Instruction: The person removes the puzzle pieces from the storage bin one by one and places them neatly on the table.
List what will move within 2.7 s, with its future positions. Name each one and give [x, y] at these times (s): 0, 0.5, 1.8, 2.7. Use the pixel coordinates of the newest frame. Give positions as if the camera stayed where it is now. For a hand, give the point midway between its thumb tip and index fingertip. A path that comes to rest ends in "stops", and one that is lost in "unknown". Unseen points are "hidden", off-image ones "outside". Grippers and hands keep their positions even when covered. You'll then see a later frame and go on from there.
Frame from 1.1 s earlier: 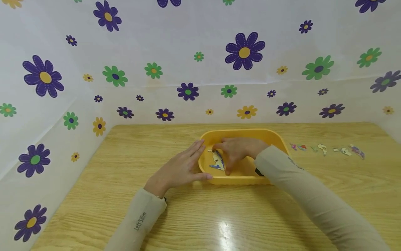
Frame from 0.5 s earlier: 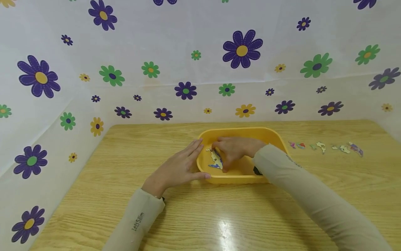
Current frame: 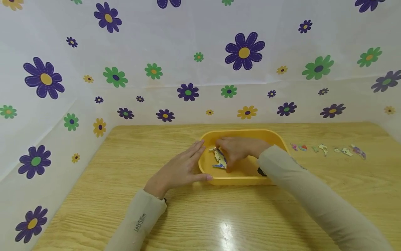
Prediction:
white and blue puzzle piece: [219, 158] [227, 146] [275, 132] hidden
right hand: [222, 159] [229, 147] [274, 135] unknown

